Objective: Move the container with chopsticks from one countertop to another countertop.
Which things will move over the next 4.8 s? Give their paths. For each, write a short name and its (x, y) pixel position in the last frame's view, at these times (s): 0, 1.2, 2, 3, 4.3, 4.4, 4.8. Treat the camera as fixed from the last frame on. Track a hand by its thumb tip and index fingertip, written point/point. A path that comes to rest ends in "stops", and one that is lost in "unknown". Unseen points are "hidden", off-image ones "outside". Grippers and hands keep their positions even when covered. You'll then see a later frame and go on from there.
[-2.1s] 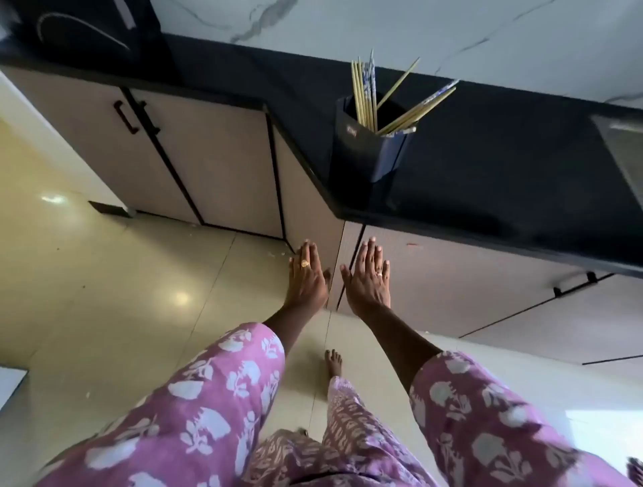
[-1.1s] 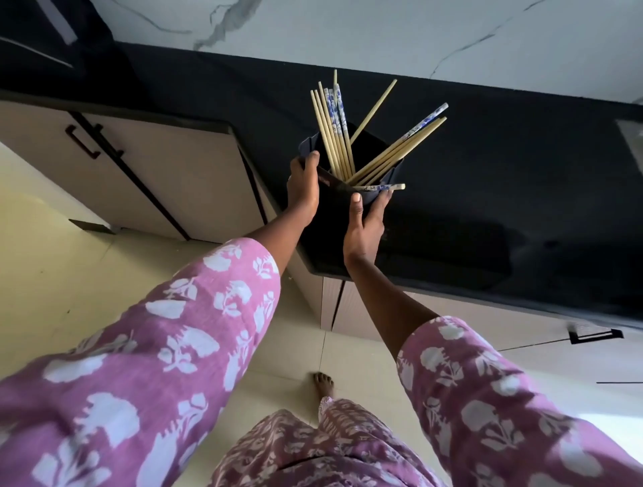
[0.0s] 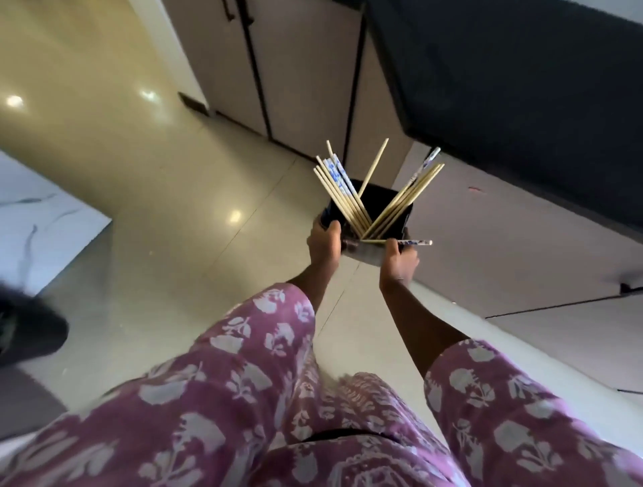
dark ribbed chopstick container: (367, 226) outside outside hidden hidden hidden hidden
left hand: (333, 226)/(330, 218) outside outside unknown
right hand: (388, 241)/(389, 243) outside outside unknown

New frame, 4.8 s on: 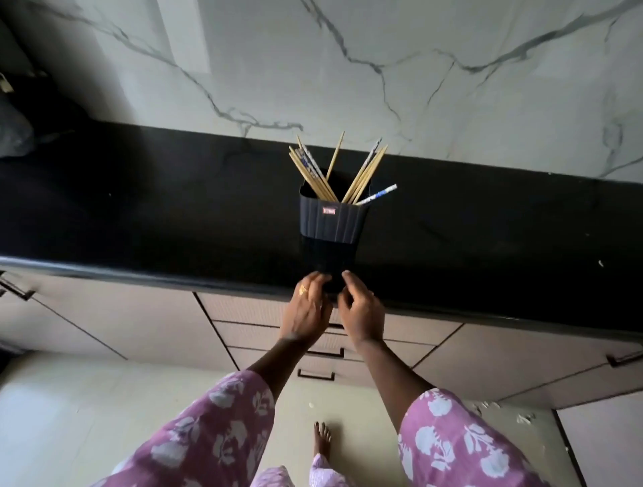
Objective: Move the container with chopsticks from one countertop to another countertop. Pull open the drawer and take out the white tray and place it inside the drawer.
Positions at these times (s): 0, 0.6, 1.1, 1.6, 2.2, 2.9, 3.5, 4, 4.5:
kitchen drawer with black handle: (330, 319) (326, 322) (325, 328) (325, 351) (323, 391) (317, 457) (321, 425) stops
white slotted tray: hidden hidden hidden (321, 306) (321, 306) (321, 306) (329, 358) (329, 372) (329, 395)
left hand: (322, 297)/(325, 277) (322, 325)/(324, 316) (322, 332)/(322, 331) (314, 385)/(320, 382) (306, 430)/(291, 435) outside (279, 411)/(274, 423) (272, 407)/(273, 407) (258, 422)/(263, 410)
right hand: (339, 294)/(342, 276) (337, 327)/(331, 318) (336, 334)/(332, 336) (333, 388)/(329, 391) (328, 449)/(336, 439) outside (368, 374)/(369, 371) (386, 359)/(382, 356) (397, 421)/(398, 419)

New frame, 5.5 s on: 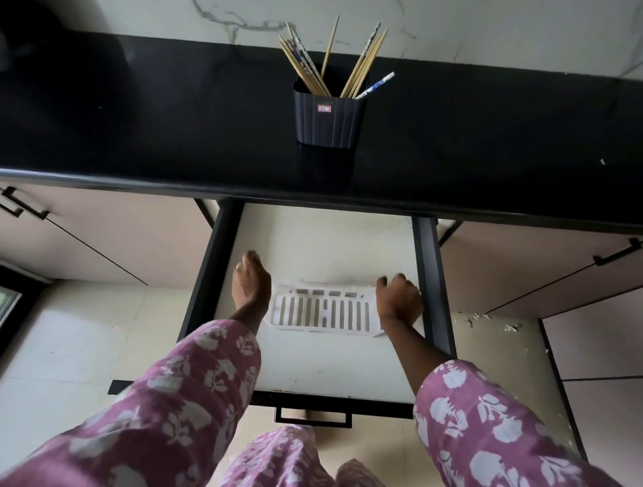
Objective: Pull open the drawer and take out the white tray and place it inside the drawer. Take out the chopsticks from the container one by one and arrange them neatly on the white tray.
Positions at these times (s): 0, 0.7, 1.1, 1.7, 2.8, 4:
wooden chopstick with blue-white end: hidden hidden hidden hidden (342, 24) (318, 299)
left hand: (250, 262)/(257, 262) (291, 181)/(268, 161) (301, 190)/(274, 157) (303, 191)/(275, 158) (301, 190)/(274, 158) (293, 190)/(273, 161)
right hand: (385, 279)/(391, 287) (332, 110)/(338, 86) (353, 104)/(347, 97) (367, 107)/(369, 110) (343, 38)/(345, 41) (321, 300)/(314, 307)

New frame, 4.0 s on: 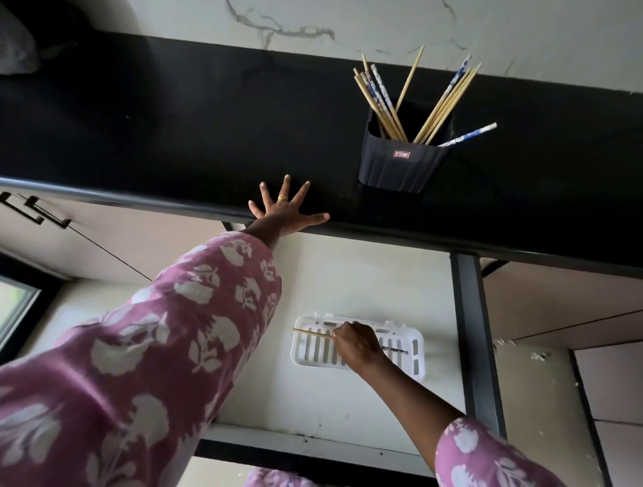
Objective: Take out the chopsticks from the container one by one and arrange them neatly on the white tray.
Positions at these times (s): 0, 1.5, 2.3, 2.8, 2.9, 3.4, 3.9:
wooden chopstick with blue-white end: (350, 340) (369, 336) stops
wooden chopstick with blue-white end: hidden hidden (381, 101) (429, 14) (429, 32) (353, 314) (352, 345)
right hand: (353, 341)/(345, 348) (393, 134)/(391, 139) (385, 105)/(393, 100) (417, 20)/(419, 29) (415, 42)/(418, 36) (340, 307)/(340, 308) (343, 340)/(340, 346)

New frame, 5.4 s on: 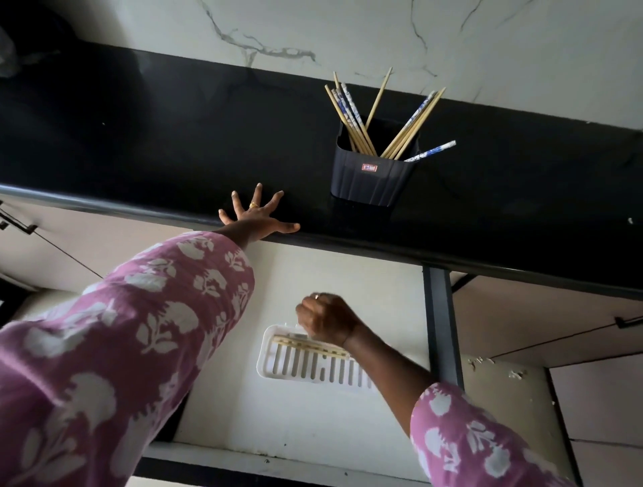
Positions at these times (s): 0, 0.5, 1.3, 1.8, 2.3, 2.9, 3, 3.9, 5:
wooden chopstick with blue-white end: hidden hidden (369, 131) (435, 56) (392, 109) (349, 188) (347, 214) (330, 363) (317, 362)
left hand: (299, 231)/(282, 194) (299, 231)/(283, 193) (299, 231)/(281, 193) (309, 189)/(300, 177) (362, 81)/(369, 81) (339, 144)/(337, 162) (324, 154)/(326, 176) (285, 225)/(277, 202) (285, 225)/(277, 204)
right hand: (311, 321)/(313, 326) (355, 141)/(356, 147) (371, 122)/(373, 119) (438, 51)/(437, 60) (399, 120)/(398, 126) (345, 191)/(348, 183) (340, 213)/(345, 208) (316, 349)/(314, 357) (395, 224)/(382, 220)

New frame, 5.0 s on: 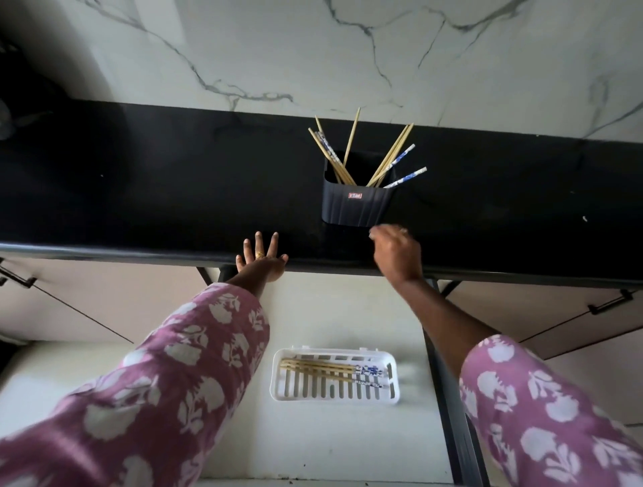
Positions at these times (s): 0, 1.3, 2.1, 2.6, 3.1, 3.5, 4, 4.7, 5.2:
wooden chopstick with blue-white end: (402, 180) (383, 134) (332, 194) (334, 238) (332, 362) (335, 385) (332, 374) stops
left hand: (284, 255)/(274, 235) (310, 200)/(296, 201) (301, 152)/(313, 160) (297, 179)/(309, 186) (272, 240)/(250, 234) (284, 250)/(250, 234) (283, 249)/(254, 232) stops
right hand: (384, 244)/(372, 242) (431, 119)/(431, 119) (361, 215)/(372, 222) (327, 239)/(329, 232) (334, 365)/(331, 366) (339, 379)/(342, 387) (343, 378)/(338, 386) (346, 304)/(341, 310) (407, 153)/(409, 146)

